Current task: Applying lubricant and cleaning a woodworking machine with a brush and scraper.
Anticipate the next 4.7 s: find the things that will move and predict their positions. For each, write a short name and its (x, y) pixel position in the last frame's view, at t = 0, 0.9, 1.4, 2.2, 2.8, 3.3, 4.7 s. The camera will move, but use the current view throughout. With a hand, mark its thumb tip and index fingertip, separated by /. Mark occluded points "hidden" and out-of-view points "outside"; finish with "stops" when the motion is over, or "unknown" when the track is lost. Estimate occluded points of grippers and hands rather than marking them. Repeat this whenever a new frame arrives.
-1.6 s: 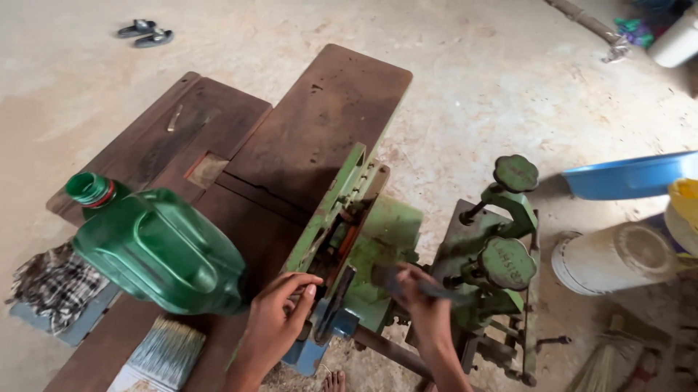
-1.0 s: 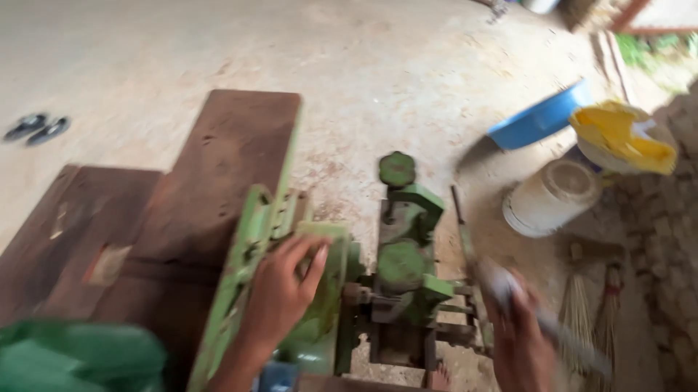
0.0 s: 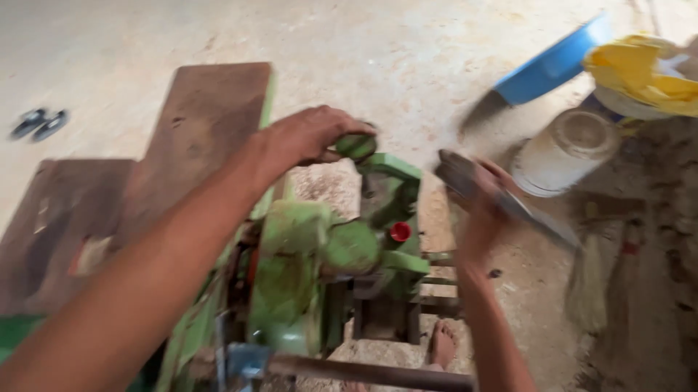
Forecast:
small paintbrush with grey-blue handle: (496, 197) (243, 300) (478, 258) (392, 179) (410, 181) (483, 276) (317, 286)
green scalloped clamp knob: (356, 143) (344, 128) (344, 128) (388, 116) (377, 107) (366, 123) (366, 123)
green scalloped clamp knob: (351, 248) (351, 248) (351, 248) (351, 248) (351, 248) (351, 248) (362, 226)
left hand: (338, 160)/(372, 133) (143, 330)/(160, 302) (240, 220)/(253, 199) (404, 122)/(390, 104) (396, 132)/(390, 97) (382, 156)/(391, 121) (337, 261)/(363, 222)
right hand: (486, 173)/(483, 163) (289, 276)/(252, 258) (480, 222)/(483, 198) (392, 178)/(373, 160) (403, 177)/(380, 155) (433, 277)/(441, 257) (371, 287)/(375, 287)

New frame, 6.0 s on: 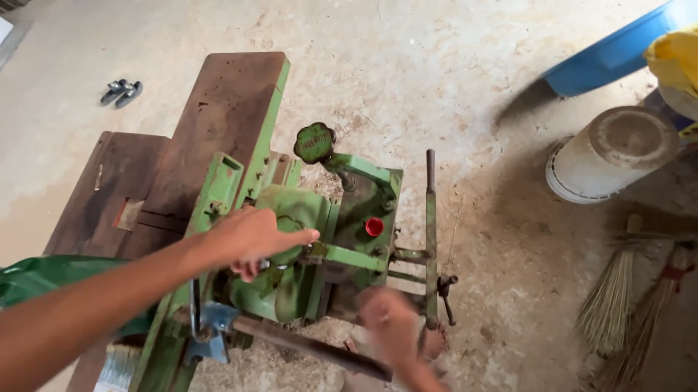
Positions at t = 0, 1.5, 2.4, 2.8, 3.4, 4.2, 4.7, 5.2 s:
red bottle cap: (374, 226) (338, 283) (334, 313) (335, 316) (334, 312) (338, 309) (343, 300) (340, 305)
green scalloped clamp knob: (281, 240) (273, 262) (271, 252) (282, 244) (283, 242) (281, 240) (294, 222) (299, 233)
left hand: (310, 236)/(261, 255) (305, 267)/(257, 277) (248, 285)/(308, 249) (310, 248)/(266, 228) (311, 229)/(269, 239) (299, 254)/(292, 200) (319, 240)/(298, 195) (310, 259)/(322, 238)
right hand: (370, 304)/(371, 309) (332, 303)/(337, 270) (326, 332)/(338, 307) (327, 334)/(339, 310) (325, 329)/(339, 307) (330, 327)/(343, 305) (334, 319)/(348, 298) (329, 325)/(342, 301)

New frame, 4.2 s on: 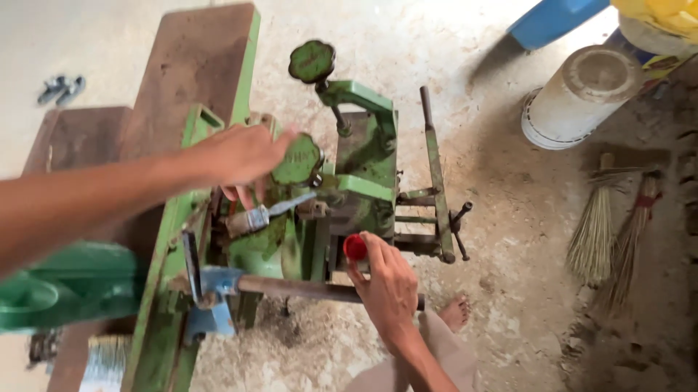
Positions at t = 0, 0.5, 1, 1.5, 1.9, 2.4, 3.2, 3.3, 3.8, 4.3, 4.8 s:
small paintbrush with grey-blue handle: (265, 215) (265, 215) (265, 215) (265, 215) (265, 215) (284, 223) (313, 236) (278, 246) (315, 242) (307, 240) (312, 243)
red bottle cap: (356, 247) (358, 237) (354, 242) (367, 230) (364, 222) (355, 225) stops
green scalloped clamp knob: (294, 159) (305, 143) (308, 164) (305, 167) (311, 155) (304, 163) (302, 154) (302, 159) (303, 163) (307, 151) (309, 149)
left hand: (319, 167)/(301, 117) (334, 161)/(306, 112) (322, 191)/(333, 168) (324, 195)/(340, 132) (346, 139)/(285, 132) (324, 204)/(310, 126) (320, 203)/(302, 116) (319, 205)/(303, 116) (323, 199)/(296, 116) (334, 167)/(308, 127) (333, 143)/(308, 148)
right hand: (353, 261)/(365, 233) (356, 252)/(369, 226) (352, 257)/(364, 228) (379, 235)/(374, 224) (372, 248)/(375, 222) (257, 223)/(247, 204) (319, 237)/(337, 225) (292, 246)/(306, 227) (325, 238)/(345, 227) (320, 238)/(340, 225) (318, 239)/(339, 224)

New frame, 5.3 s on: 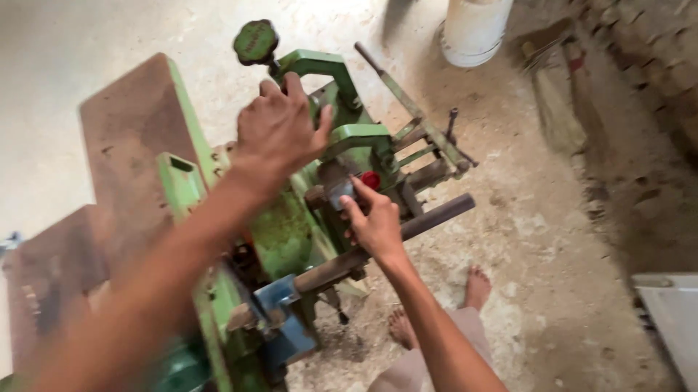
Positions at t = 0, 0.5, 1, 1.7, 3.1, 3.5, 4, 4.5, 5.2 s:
small paintbrush with grey-blue handle: (344, 196) (344, 200) (351, 198) (355, 195) (349, 196) (353, 201) (357, 197) (352, 207) (357, 198)
green scalloped clamp knob: (301, 118) (300, 130) (300, 133) (296, 122) (287, 130) (294, 128) (274, 131) (276, 125) (282, 125)
left hand: (332, 121)/(311, 88) (338, 140)/(328, 122) (300, 164)/(330, 121) (298, 144)/(272, 138) (288, 185)/(345, 114) (321, 96)/(276, 135) (306, 116)/(253, 135) (320, 127)/(277, 92) (274, 75)/(272, 129)

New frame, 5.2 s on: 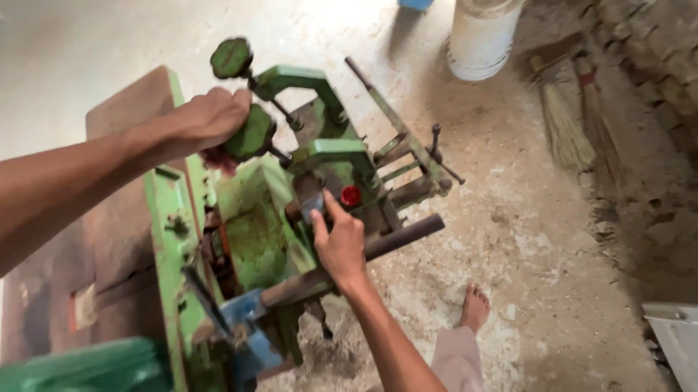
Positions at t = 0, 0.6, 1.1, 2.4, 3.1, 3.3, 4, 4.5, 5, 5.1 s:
green scalloped clamp knob: (248, 132) (251, 136) (248, 146) (253, 140) (242, 132) (250, 140) (255, 129) (262, 136) (247, 137) (255, 137)
left hand: (237, 83)/(237, 136) (180, 136)/(214, 130) (199, 126)/(234, 120) (179, 123)/(218, 115) (185, 81)/(244, 88) (224, 93)/(258, 121) (216, 98)/(263, 103) (244, 93)/(262, 119) (257, 92)/(281, 125) (227, 98)/(269, 110)

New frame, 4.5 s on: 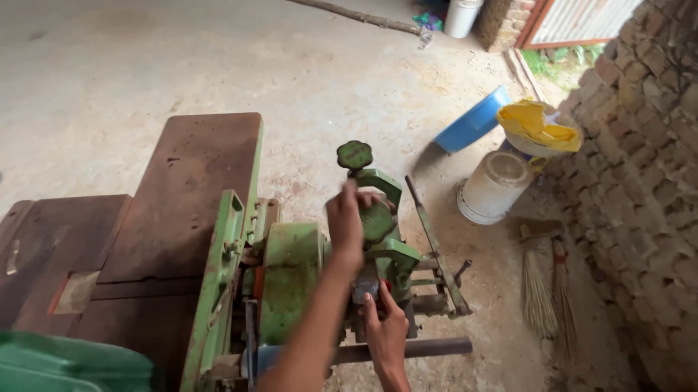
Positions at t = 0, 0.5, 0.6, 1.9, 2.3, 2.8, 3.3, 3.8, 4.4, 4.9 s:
small paintbrush with grey-blue handle: (366, 291) (363, 289) (368, 288) (369, 295) (371, 288) (370, 295) (432, 320) (309, 291) hidden hidden
left hand: (374, 185)/(379, 209) (395, 193)/(398, 222) (367, 185)/(388, 205) (349, 175)/(368, 183) (375, 178)/(383, 200) (415, 196)/(393, 207) (401, 219)/(398, 203) (402, 233)/(403, 208) stops
right hand: (369, 294)/(382, 279) (364, 295)/(377, 280) (365, 296)/(378, 279) (368, 302)/(375, 292) (370, 295)/(381, 279) (376, 299)/(382, 287) (439, 345)/(437, 325) (324, 309)/(318, 293) (284, 279)/(279, 271) (323, 280)/(323, 274)

